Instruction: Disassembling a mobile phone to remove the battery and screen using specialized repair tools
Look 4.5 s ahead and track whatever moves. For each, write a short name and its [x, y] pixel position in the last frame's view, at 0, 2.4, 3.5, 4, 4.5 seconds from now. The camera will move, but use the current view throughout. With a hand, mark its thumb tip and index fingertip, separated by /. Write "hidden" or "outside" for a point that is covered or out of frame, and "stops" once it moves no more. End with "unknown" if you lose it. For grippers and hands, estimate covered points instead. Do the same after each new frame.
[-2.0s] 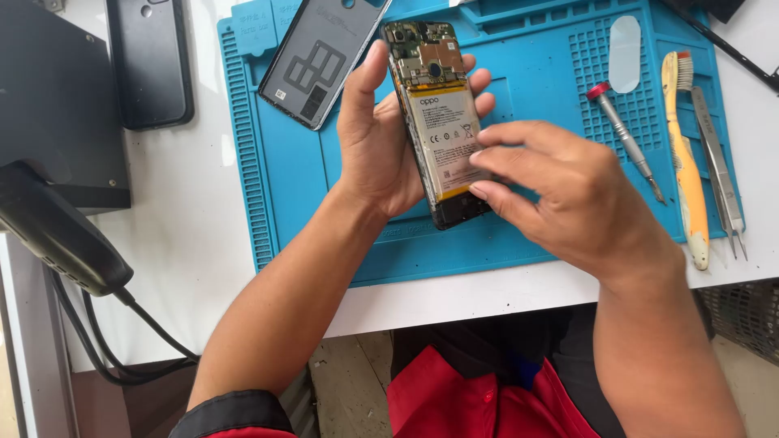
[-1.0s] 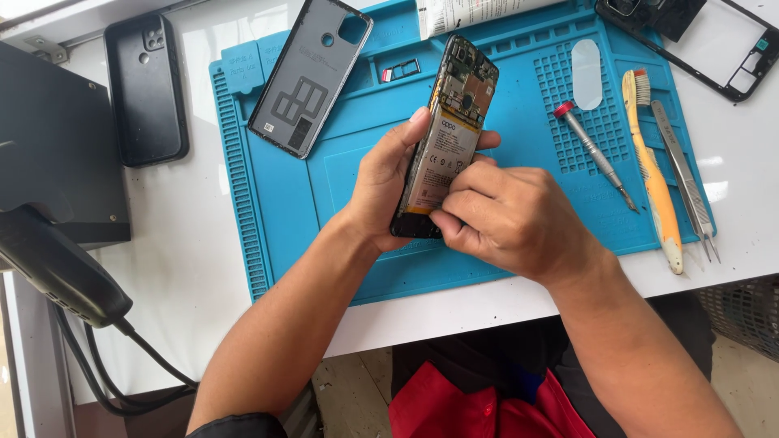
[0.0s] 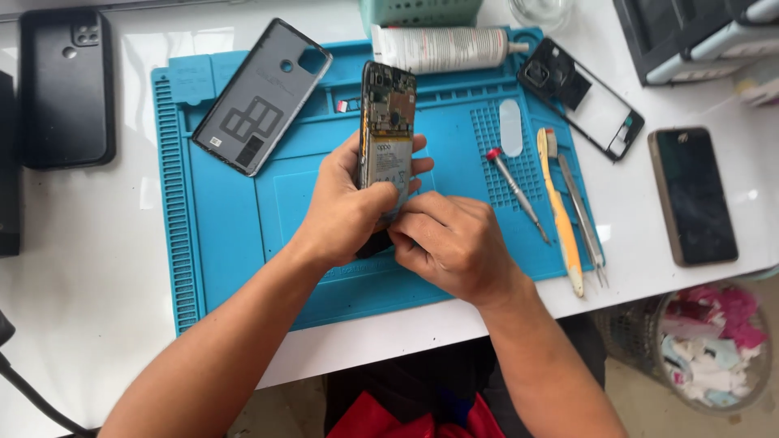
opened phone body with exposed circuit board: [386, 156] [379, 161] [383, 156] [399, 165] [394, 161]
silver OPPO battery with yellow edges: [389, 174] [384, 181] [388, 181] [400, 190] [396, 186]
flat metal Kaisi opening tool: hidden hidden [510, 215] [463, 225] [458, 220]
left hand: [392, 192]/[412, 133] [372, 187]/[399, 128] [360, 170]/[419, 134] [379, 178]/[428, 150] [375, 177]/[425, 149]
right hand: [395, 219]/[396, 226] [652, 27]/[646, 11] [465, 209]/[467, 190] [423, 220]/[431, 202] [424, 214]/[428, 203]

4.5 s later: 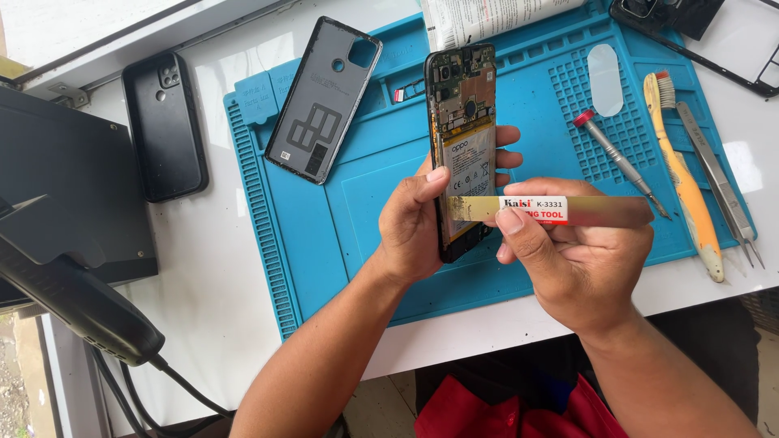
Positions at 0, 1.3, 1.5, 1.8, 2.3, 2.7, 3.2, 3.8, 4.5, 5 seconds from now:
flat metal Kaisi opening tool: [548, 211] [503, 302] [480, 317] [452, 308] [561, 258] [544, 283] [561, 268] [555, 279] [565, 281] [557, 291]
left hand: [443, 175]/[498, 129] [468, 194]/[491, 133] [470, 196]/[491, 135] [476, 199]/[490, 134] [466, 191]/[477, 128] [471, 187]/[462, 110] [478, 183]/[443, 100] [474, 199]/[497, 140] [487, 200]/[458, 116] [494, 205]/[463, 116]
right hand: [504, 209]/[509, 193] [473, 276]/[490, 243] [464, 286]/[477, 249] [450, 295]/[466, 245] [498, 241]/[496, 211] [493, 227]/[496, 212] [505, 222]/[509, 196] [486, 238]/[501, 213] [499, 229]/[500, 192] [503, 232]/[505, 199]

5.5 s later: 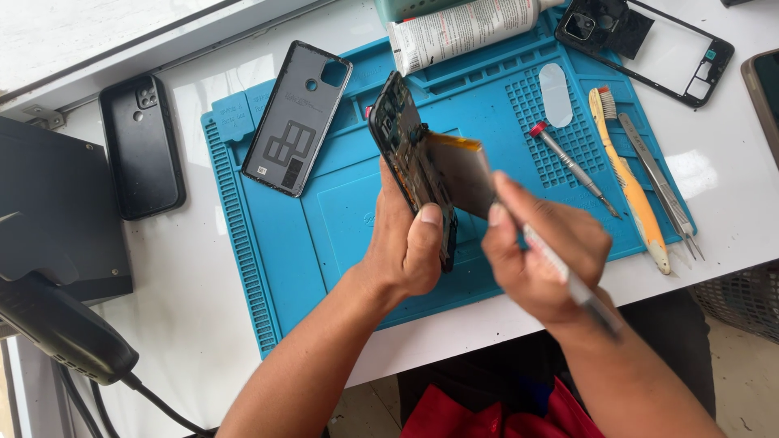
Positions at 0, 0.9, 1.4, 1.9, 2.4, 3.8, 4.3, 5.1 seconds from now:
opened phone body with exposed circuit board: [413, 168] [417, 175] [423, 179] [431, 183] [436, 187] stops
silver OPPO battery with yellow edges: [463, 175] [498, 171] [505, 176] [501, 195] [485, 213] [748, 131] [718, 134] [674, 137]
flat metal Kaisi opening tool: [560, 270] [645, 210] [636, 195] [623, 200] [618, 241] outside [733, 137] outside
left hand: [431, 211]/[425, 139] [404, 185]/[430, 150] [447, 206]/[459, 192] [462, 210]/[463, 191] [466, 219]/[479, 190] [452, 234]/[482, 184] [452, 234]/[481, 186] [450, 229]/[473, 174]
right hand: [495, 216]/[500, 182] [541, 186]/[545, 148] [533, 195]/[549, 138] [516, 212]/[510, 162] [505, 238]/[505, 181] [759, 152]/outside [720, 159]/[737, 105] [703, 149]/[681, 173]

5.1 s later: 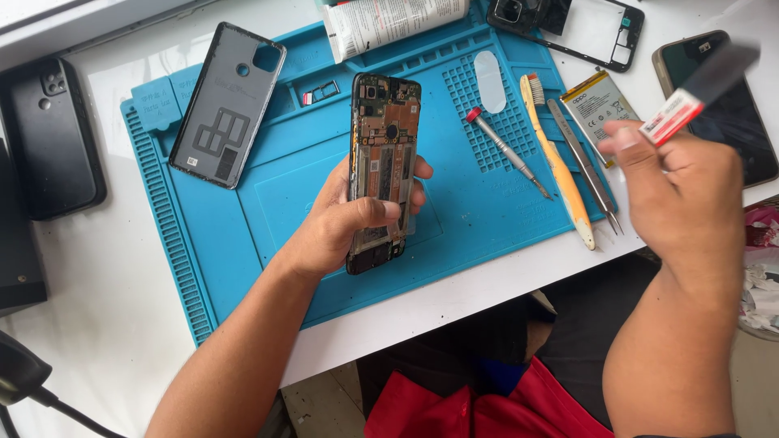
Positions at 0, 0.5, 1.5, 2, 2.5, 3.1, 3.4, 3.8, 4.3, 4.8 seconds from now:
flat metal Kaisi opening tool: [679, 109] [606, 152] [585, 156] [578, 158] stops
left hand: [392, 209]/[415, 155] [388, 208]/[412, 153] [356, 171]/[424, 145] [340, 156]/[413, 139] [345, 155]/[416, 136] [351, 154]/[421, 139] [356, 152]/[425, 137] [353, 155]/[424, 138] [343, 158]/[415, 142] [345, 156]/[415, 138]
right hand: [624, 128]/[608, 152] [614, 170]/[621, 205] [603, 171]/[605, 171] [695, 215]/[673, 219] unknown

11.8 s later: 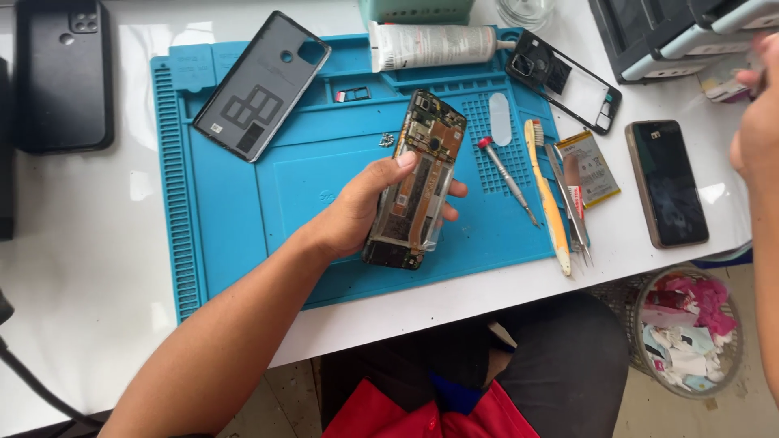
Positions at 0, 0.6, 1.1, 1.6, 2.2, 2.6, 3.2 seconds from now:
opened phone body with exposed circuit board: [415, 180] [422, 183] [417, 182] [419, 178] [403, 148] stops
metal scalpel: hidden hidden hidden hidden [545, 161] [530, 181] [451, 187]
left hand: [410, 155]/[456, 164] [420, 158]/[460, 172] [414, 158]/[458, 167] [417, 154]/[460, 171] [403, 133]/[435, 118] [403, 153]/[438, 122] [383, 150]/[436, 126]

